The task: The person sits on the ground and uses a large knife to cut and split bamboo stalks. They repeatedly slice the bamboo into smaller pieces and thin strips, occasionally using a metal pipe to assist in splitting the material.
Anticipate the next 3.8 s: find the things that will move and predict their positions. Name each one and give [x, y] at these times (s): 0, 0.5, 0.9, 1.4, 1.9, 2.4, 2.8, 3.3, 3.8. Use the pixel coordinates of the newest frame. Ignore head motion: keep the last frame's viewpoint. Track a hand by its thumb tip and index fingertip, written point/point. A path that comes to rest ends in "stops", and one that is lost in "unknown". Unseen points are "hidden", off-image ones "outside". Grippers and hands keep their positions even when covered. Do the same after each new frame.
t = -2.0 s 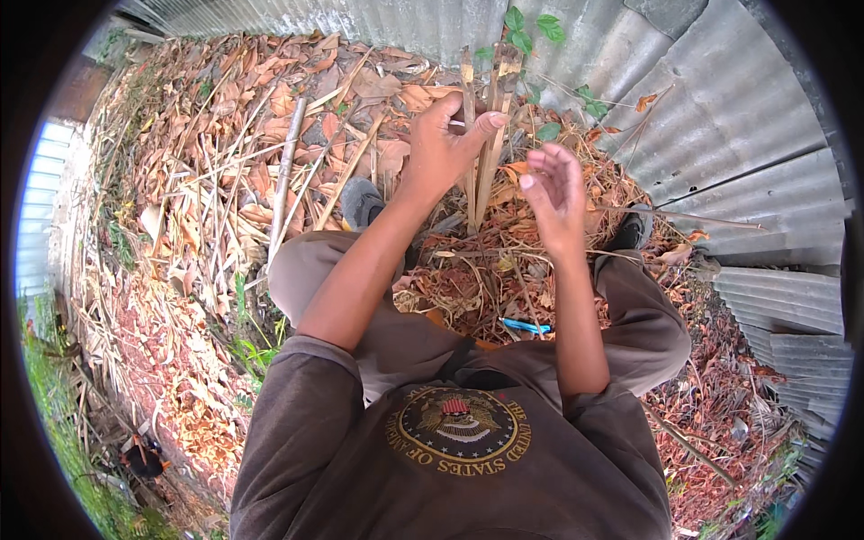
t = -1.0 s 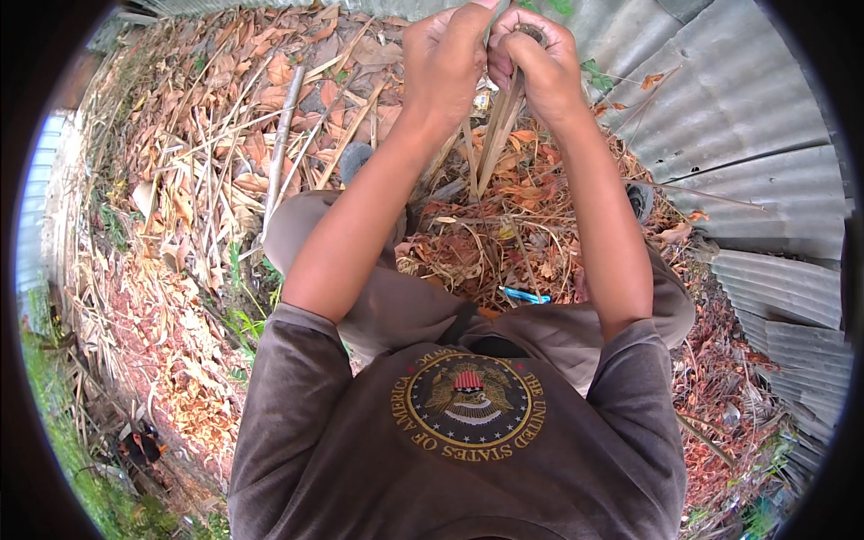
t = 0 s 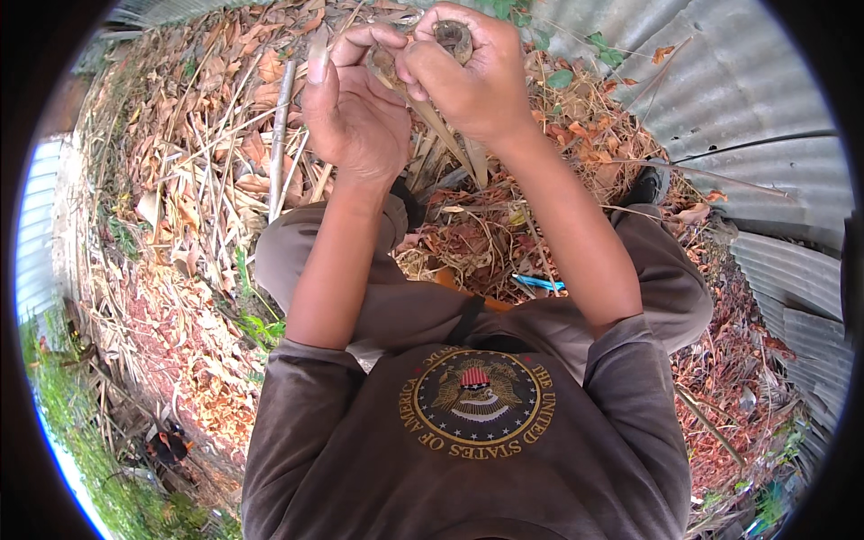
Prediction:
split bamboo stalk: [452, 128] [501, 120] [554, 118] [566, 125] [578, 137] [521, 134] [424, 156] [445, 115] [499, 42]
left hand: [292, 67]/[389, 42] [239, 98]/[320, 99] [255, 89]/[322, 101] [258, 99]/[310, 117] [266, 102]/[312, 120] [290, 81]/[360, 116] [391, 100]/[377, 64] [433, 49]/[388, 57] [458, 21]/[405, 34]
right hand: [414, 40]/[429, 53] [505, 21]/[504, 33] [627, 38]/[622, 39] [659, 54]/[654, 54] [682, 85]/[678, 88] [556, 64]/[548, 73] [356, 96]/[372, 53] [498, 271]/[516, 253] [506, 248]/[516, 236]

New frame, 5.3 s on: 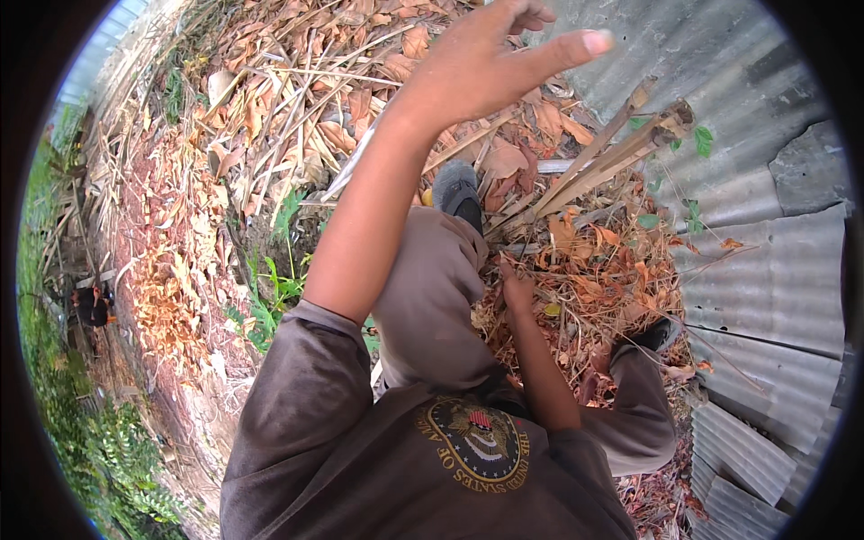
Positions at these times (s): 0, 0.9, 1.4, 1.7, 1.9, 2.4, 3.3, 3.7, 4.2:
large knife: [502, 246] [542, 233] [506, 228] [515, 210] [524, 220] [522, 228] [520, 235] [517, 219] [499, 195]
pale gray pole: [354, 159] [394, 111] [422, 31] [541, 60] [529, 159] [504, 205] [500, 192] [551, 200] [790, 319]
left hand: [587, 51]/[534, 19] [373, 149]/[358, 147] [419, 115]/[408, 114] [517, 158]/[519, 153] [507, 259]/[521, 247] [497, 285]/[504, 278] [498, 257]/[499, 246] [511, 228]/[498, 230] [477, 211]/[472, 185]
right hand: [502, 262]/[500, 274] [511, 276]/[513, 284] [512, 237]/[511, 245] [507, 226]/[498, 241] [525, 230]/[498, 249] [517, 237]/[485, 237] [462, 310]/[485, 291] [502, 285]/[512, 270] [688, 322]/[698, 316]

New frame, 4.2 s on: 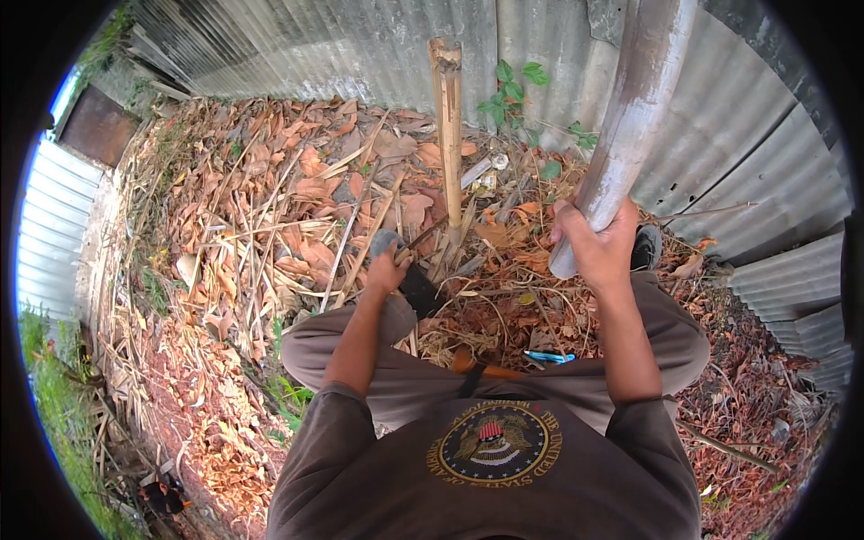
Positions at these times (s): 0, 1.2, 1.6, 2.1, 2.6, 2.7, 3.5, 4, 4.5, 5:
large knife: [424, 236] [427, 229] [428, 218] [433, 219] [433, 221] [436, 218] [439, 215] [456, 197] stops
pale gray pole: [635, 115] [534, 174] [507, 246] [666, 175] [724, 189] [692, 193] [533, 226] [488, 201] [665, 166] [629, 123]
left hand: [412, 258]/[399, 242] [412, 248]/[403, 245] [409, 242]/[402, 241] [416, 241]/[407, 241] [417, 241]/[409, 242] [424, 236]/[412, 240] [425, 228]/[413, 229] [436, 212]/[424, 207] [434, 213]/[429, 214] [429, 211]/[426, 212]
right hand: [555, 211]/[565, 200] [563, 308]/[566, 304] [549, 327]/[552, 325] [572, 283]/[577, 281] [627, 220]/[637, 208] [575, 262]/[586, 256] [550, 310]/[552, 311] [527, 319]/[532, 316] [548, 248]/[556, 227] [553, 224]/[555, 216]

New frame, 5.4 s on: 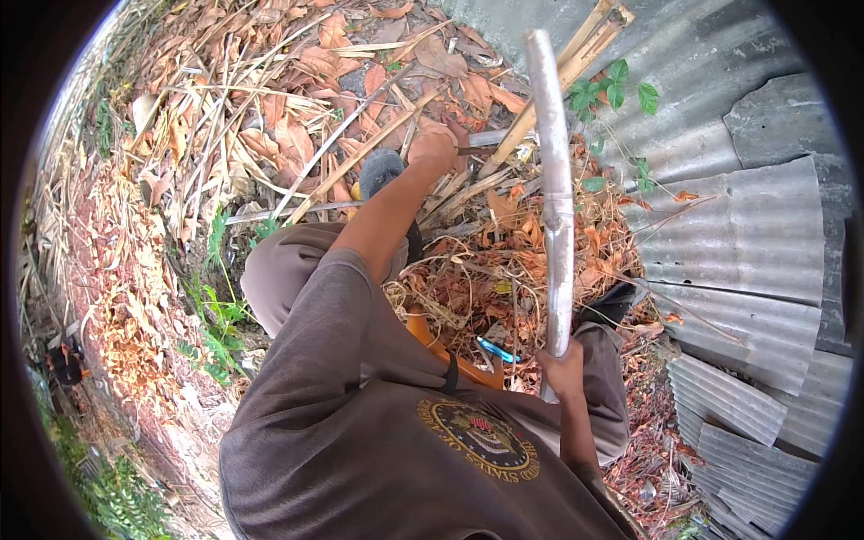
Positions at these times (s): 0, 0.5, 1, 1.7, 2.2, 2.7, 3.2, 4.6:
split bamboo stalk: [564, 74] [564, 74] [564, 74] [564, 74] [564, 74] [545, 67] [561, 43] [570, 42]
large knife: [473, 150] [472, 151] [481, 152] [472, 156] [456, 160] [450, 159] [464, 104] [466, 116]
pale gray pole: [558, 209] [529, 225] [518, 244] [627, 211] [524, 232] [528, 250] [751, 307] [651, 165]
left hand: [449, 155]/[438, 153] [445, 144]/[433, 146] [454, 154]/[446, 151] [448, 166]/[435, 164] [426, 171]/[409, 168] [424, 173]/[408, 170] [427, 135]/[415, 132] [426, 122]/[417, 117]
right hand: [541, 359]/[543, 356] [524, 349]/[525, 345] [510, 349]/[510, 340] [570, 362]/[574, 359] [519, 329]/[520, 329] [512, 339]/[512, 335] [637, 349]/[645, 341] [582, 280]/[588, 275]

